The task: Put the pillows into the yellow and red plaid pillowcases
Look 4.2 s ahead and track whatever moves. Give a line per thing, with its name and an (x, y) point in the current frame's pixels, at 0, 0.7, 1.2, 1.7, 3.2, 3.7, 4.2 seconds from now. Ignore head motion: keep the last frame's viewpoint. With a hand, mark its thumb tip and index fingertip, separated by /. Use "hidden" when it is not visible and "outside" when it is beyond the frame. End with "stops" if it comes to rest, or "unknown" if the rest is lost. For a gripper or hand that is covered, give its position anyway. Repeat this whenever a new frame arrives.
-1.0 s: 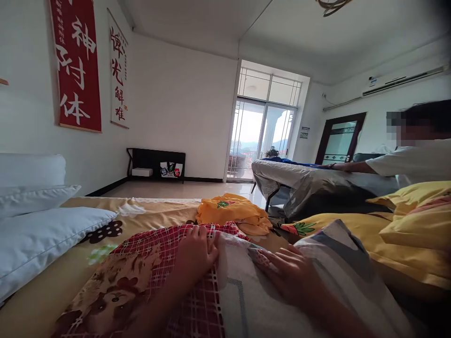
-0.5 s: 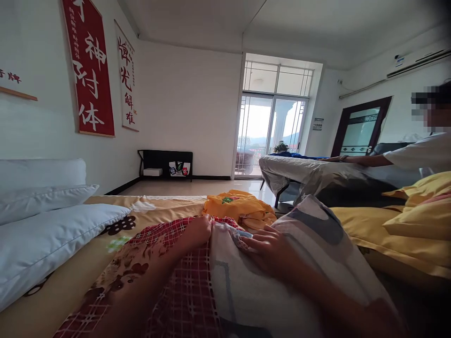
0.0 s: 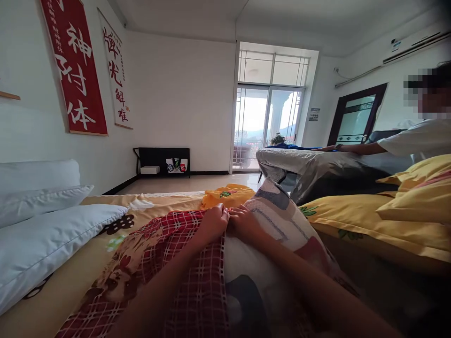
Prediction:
red plaid pillowcase: (159, 263) (160, 276) (157, 285) (165, 280) (165, 288) (155, 282) (153, 273)
white pillow with pink and gray pattern: (271, 263) (263, 254) (256, 249) hidden (263, 284) (257, 285) (257, 289)
left hand: (225, 210)/(226, 217) (232, 301)/(224, 303) (229, 300)/(234, 304) (244, 298)/(249, 306) outside (225, 274)/(222, 278) (213, 225)/(212, 230)
right hand: (226, 223)/(225, 224) (266, 276)/(244, 266) (245, 262)/(232, 259) unknown

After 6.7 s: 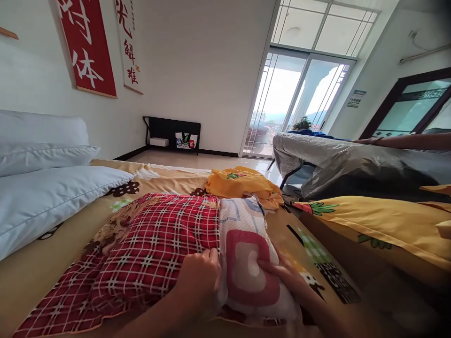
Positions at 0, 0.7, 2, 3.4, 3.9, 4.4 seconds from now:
red plaid pillowcase: (151, 247) (151, 251) hidden (148, 243) (140, 243) (148, 246)
white pillow with pink and gray pattern: (243, 253) (243, 249) hidden (242, 284) (230, 265) (239, 248)
left hand: (211, 263)/(212, 269) (210, 286)/(213, 283) unknown
right hand: (261, 255)/(257, 237) (262, 238)/(260, 226) unknown

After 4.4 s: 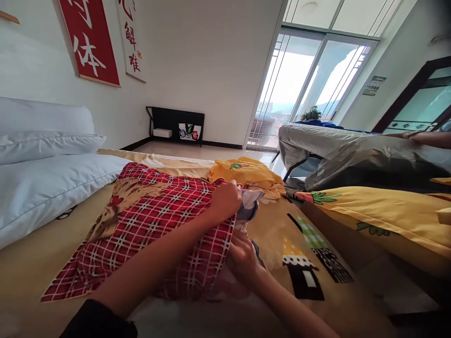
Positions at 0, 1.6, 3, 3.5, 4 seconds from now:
red plaid pillowcase: (155, 225) (152, 232) (191, 183) (192, 167) (189, 175)
white pillow with pink and gray pattern: (240, 230) (226, 216) (199, 217) (189, 194) (185, 208)
left hand: (238, 190)/(236, 194) (216, 283)/(216, 288) (160, 205)/(159, 209) unknown
right hand: (224, 241)/(217, 246) (218, 259)/(206, 247) (227, 197)/(226, 199) (220, 193)/(219, 197) (219, 191)/(217, 190)

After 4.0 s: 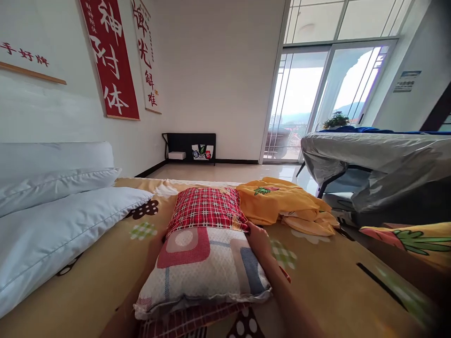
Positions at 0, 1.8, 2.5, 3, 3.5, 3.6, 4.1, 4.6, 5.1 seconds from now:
red plaid pillowcase: (206, 208) (205, 197) (205, 197) (205, 197) (205, 197) (205, 197) (205, 197) (212, 267) (219, 277)
white pillow with pink and gray pattern: (204, 258) (206, 227) (209, 222) (211, 212) (199, 211) (199, 211) (198, 208) (199, 208) (206, 214)
left hand: (172, 232)/(169, 233) (190, 277)/(190, 267) (178, 231)/(177, 215) (203, 232)/(194, 215) (220, 238)/(190, 208) (222, 241)/(190, 207) (204, 229)/(185, 204) (205, 229)/(188, 204) (218, 239)/(207, 214)
right hand: (247, 231)/(243, 228) (235, 228)/(243, 216) (235, 235)/(235, 228) (225, 258)/(222, 221) (223, 260)/(216, 225) (225, 262)/(217, 225) (228, 251)/(220, 224) (218, 248)/(219, 237) (223, 250)/(223, 244)

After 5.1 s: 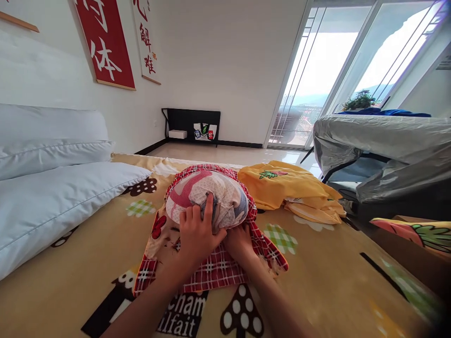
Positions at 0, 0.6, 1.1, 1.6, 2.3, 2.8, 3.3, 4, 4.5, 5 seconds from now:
red plaid pillowcase: (217, 253) (207, 253) (206, 243) (211, 197) (211, 229) (209, 237) (209, 232) (208, 228) (207, 231) (219, 204)
white pillow with pink and gray pattern: (208, 194) (205, 191) (208, 201) (217, 213) (215, 201) (215, 218) (217, 222) hidden hidden hidden
left hand: (219, 221)/(209, 194) (208, 215)/(200, 186) (207, 223)/(204, 202) (221, 234)/(211, 248) (179, 207)/(170, 219) (174, 233)/(158, 238) (171, 230)/(158, 237) (167, 230)/(155, 237) (171, 201)/(169, 211) (172, 200)/(176, 188)
right hand: (222, 230)/(223, 224) (204, 244)/(203, 241) (206, 257)/(207, 264) (231, 241)/(229, 249) (264, 205)/(262, 214) (251, 238)/(252, 242) (260, 235)/(268, 241) (260, 216)/(265, 227) unknown

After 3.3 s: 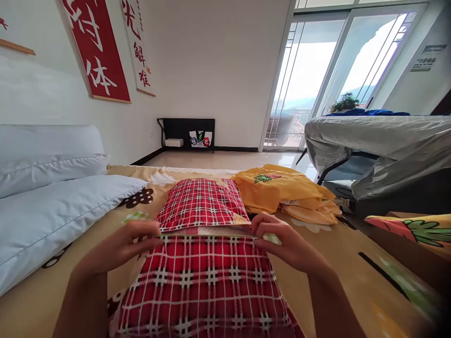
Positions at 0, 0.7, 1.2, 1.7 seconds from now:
red plaid pillowcase: (204, 242) (203, 238) (205, 240) (210, 215)
left hand: (164, 242)/(151, 251) (160, 242)/(148, 251) (166, 212)/(164, 222) (163, 213)/(169, 199)
right hand: (252, 242)/(261, 248) (252, 223)/(259, 233) unknown

